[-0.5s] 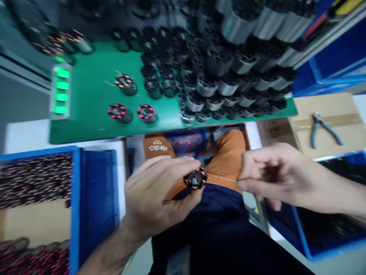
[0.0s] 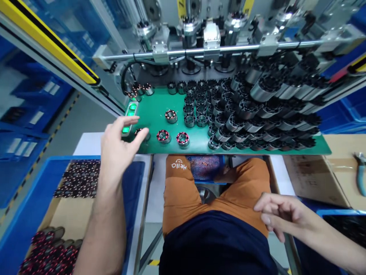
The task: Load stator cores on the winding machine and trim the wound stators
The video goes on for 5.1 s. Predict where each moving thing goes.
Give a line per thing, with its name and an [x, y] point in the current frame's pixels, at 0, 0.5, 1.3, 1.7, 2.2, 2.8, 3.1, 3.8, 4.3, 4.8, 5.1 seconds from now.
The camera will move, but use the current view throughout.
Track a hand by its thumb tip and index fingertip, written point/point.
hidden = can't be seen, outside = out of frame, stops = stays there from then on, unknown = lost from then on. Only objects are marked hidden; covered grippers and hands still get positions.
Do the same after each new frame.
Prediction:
copper-wound stator: [142, 136] [154, 133] [170, 129] stops
copper-wound stator: [171, 116] [173, 114] [275, 175] [282, 169] [268, 178] [235, 205] [219, 217] [209, 219] [226, 197] [256, 185] [252, 190]
left hand: [199, 123]/[195, 113] [230, 115]/[219, 104] [278, 184]/[289, 187] [276, 178]/[280, 173] [281, 178]/[282, 178] [274, 195]/[271, 200] [261, 203]/[258, 208] [267, 220]/[256, 197] [274, 199]/[265, 191] [299, 199]/[294, 185] [299, 197]/[288, 192]
right hand: [307, 213]/[309, 213] [316, 203]/[313, 209] [323, 179]/[293, 162] [316, 182]/[312, 157] [304, 197]/[297, 172] [283, 219]/[281, 184] [270, 229]/[263, 185] [259, 233]/[254, 180] [296, 189]/[294, 187] [299, 198]/[305, 201] [289, 199]/[290, 187]

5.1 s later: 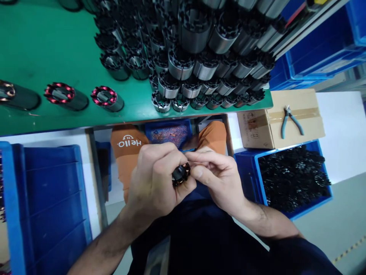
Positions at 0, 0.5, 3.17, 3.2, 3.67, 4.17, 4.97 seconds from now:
copper-wound stator: [180, 173] [190, 186] [214, 169] [214, 166] [187, 155] [119, 169] [149, 178]
teal-handled wire cutters: [290, 120] [290, 120] [290, 120] [290, 120] [278, 108] [258, 123] [180, 180]
left hand: [250, 163]/[238, 161] [240, 164]/[253, 166] [250, 177]/[266, 180] [251, 177]/[264, 175] [227, 170]/[229, 166] [211, 156]/[201, 165] [220, 165]/[209, 169]
right hand: [235, 170]/[238, 156] [251, 184]/[256, 182] [266, 186]/[278, 186] [267, 184]/[281, 187] [332, 124]/[331, 118] unknown

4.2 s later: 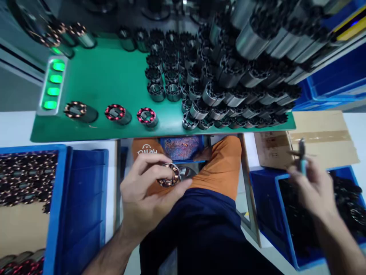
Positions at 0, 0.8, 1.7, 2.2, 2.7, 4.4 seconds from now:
copper-wound stator: [169, 176] [186, 186] [198, 173] [205, 173] [195, 173] hidden
teal-handled wire cutters: [278, 141] [211, 191] [215, 182] [216, 183] [210, 181] [194, 202]
left hand: [236, 170]/[229, 178] [243, 179]/[236, 183] [243, 167]/[241, 170] [251, 170]/[249, 170] [242, 163]/[241, 162] [163, 159]/[152, 164]

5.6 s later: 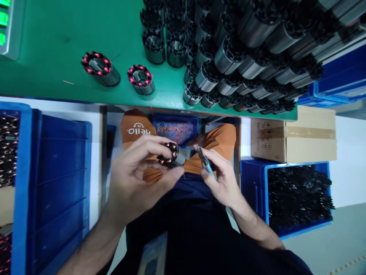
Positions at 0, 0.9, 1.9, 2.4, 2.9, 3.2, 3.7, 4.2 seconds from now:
red-wound stator: [100, 69] [100, 69] [100, 69] [100, 69] [33, 105] [157, 157] [170, 166] [169, 158]
teal-handled wire cutters: [205, 162] [199, 166] [205, 184] [188, 186] [193, 176] [196, 170] [203, 173] [210, 162]
right hand: [254, 166]/[244, 143] [246, 163]/[244, 144] [241, 159]/[239, 143] [236, 159]/[231, 150] [247, 166]/[238, 151] [248, 175]/[234, 146] [255, 178]/[239, 152] [258, 165]/[248, 143]

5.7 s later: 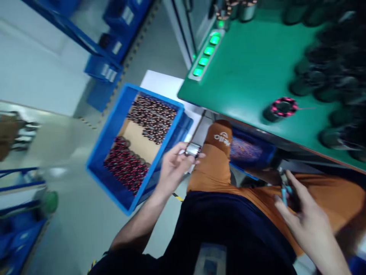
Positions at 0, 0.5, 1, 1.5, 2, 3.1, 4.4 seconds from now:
red-wound stator: [193, 150] [99, 167] hidden hidden hidden hidden hidden
red-wound stator: [280, 109] [280, 109] [280, 109] [266, 100] [296, 166] [298, 155] [210, 148]
teal-handled wire cutters: [284, 189] [276, 181] [268, 173] [260, 165] [294, 181] [291, 171] [260, 174]
left hand: [249, 149]/[243, 149] [188, 145]/[183, 147] [229, 131]/[220, 123] [337, 119]/[332, 120] [356, 202]/[341, 194] [344, 186]/[330, 179] [256, 152]/[250, 150]

